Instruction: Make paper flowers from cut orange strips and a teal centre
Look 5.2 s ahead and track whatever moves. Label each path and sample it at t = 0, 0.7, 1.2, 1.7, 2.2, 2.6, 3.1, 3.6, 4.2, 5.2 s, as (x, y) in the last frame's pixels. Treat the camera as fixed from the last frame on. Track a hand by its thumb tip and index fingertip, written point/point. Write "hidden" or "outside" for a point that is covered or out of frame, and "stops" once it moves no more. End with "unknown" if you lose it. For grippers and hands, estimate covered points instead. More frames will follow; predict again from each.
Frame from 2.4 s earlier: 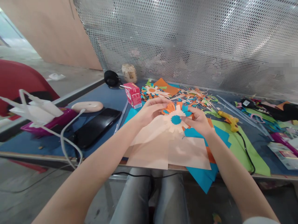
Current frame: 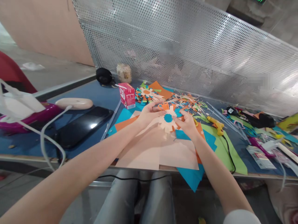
peach paper flower with teal centre: (168, 118) (173, 112) (180, 104) (175, 107) (168, 114) (167, 113) (184, 101) (210, 94) (172, 123) (172, 123)
red and yellow handled scissors: hidden hidden hidden hidden hidden hidden (188, 121) (188, 121) (188, 121) (198, 108)
left hand: (167, 113)/(165, 102) (160, 103)/(158, 100) (160, 107)/(158, 105) (156, 102)/(152, 94) (166, 111)/(163, 96) (165, 110)/(162, 97) (153, 96)/(148, 88) (148, 96)/(143, 91) unknown
right hand: (173, 117)/(180, 118) (178, 112)/(182, 114) (184, 109)/(189, 106) (180, 112)/(185, 108) (173, 116)/(176, 114) (172, 117)/(176, 114) (188, 107)/(191, 105) (209, 102)/(209, 103) (185, 113)/(182, 111) (196, 112)/(197, 106)

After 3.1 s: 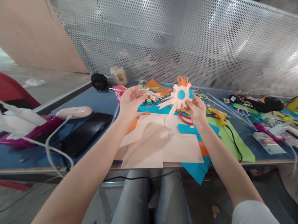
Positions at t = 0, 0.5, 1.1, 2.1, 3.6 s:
peach paper flower with teal centre: (181, 95) (207, 84) (172, 119) stops
red and yellow handled scissors: (185, 118) (185, 118) (185, 118) (195, 100) (230, 100)
right hand: (187, 101)/(189, 98) (207, 92)/(208, 93) (184, 107)/(181, 106) (196, 105)/(197, 98) (208, 93)/(202, 98)

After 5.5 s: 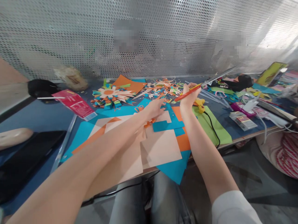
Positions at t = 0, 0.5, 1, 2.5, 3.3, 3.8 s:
red and yellow handled scissors: (201, 86) (201, 86) (200, 87) (201, 87) (198, 86) (195, 85)

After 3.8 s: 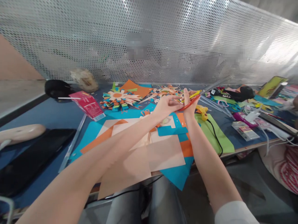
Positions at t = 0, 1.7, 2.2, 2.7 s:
red and yellow handled scissors: (200, 94) (203, 95) (213, 98) (209, 99)
left hand: (185, 108)/(182, 99) (184, 113)/(180, 104) (174, 124)/(181, 110) (181, 117)/(179, 98)
right hand: (186, 89)/(191, 92) (189, 89)/(193, 92) (203, 89)/(205, 93) (204, 89)/(198, 92)

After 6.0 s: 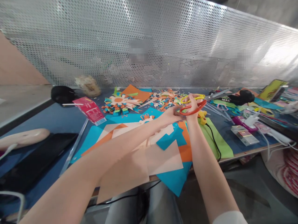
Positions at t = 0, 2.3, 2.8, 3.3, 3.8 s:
red and yellow handled scissors: (205, 100) (198, 101) (177, 105) (160, 110) (164, 109)
left hand: (184, 120)/(185, 108) (170, 96)/(174, 95) (163, 131)/(157, 113) (156, 137)/(144, 106) (150, 129)/(138, 101)
right hand: (190, 95)/(190, 100) (200, 92)/(188, 96) (188, 98)/(169, 102) (152, 127)/(152, 120) (151, 122)/(153, 114)

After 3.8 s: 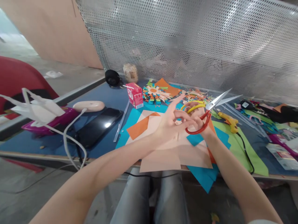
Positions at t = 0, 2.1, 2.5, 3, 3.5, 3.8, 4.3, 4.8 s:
red and yellow handled scissors: (208, 108) (212, 106) (211, 106) (200, 106) (209, 106) (209, 105) (203, 105) (215, 104)
orange paper strip: (139, 128) (144, 114) (166, 95) (182, 101) (179, 102) (168, 92) (168, 96) (182, 100)
left hand: (195, 123)/(186, 95) (139, 117)/(139, 109) (161, 97)/(161, 94) (177, 104)/(179, 103) (181, 105)/(180, 107) (172, 96)/(170, 102) (174, 98)/(173, 99) (172, 98)/(172, 96)
right hand: (194, 117)/(192, 110) (196, 110)/(196, 105) (194, 110)/(198, 107) (184, 111)/(191, 110) (190, 108)/(196, 109) (193, 107)/(197, 107) (187, 110)/(193, 108) (195, 105)/(202, 106)

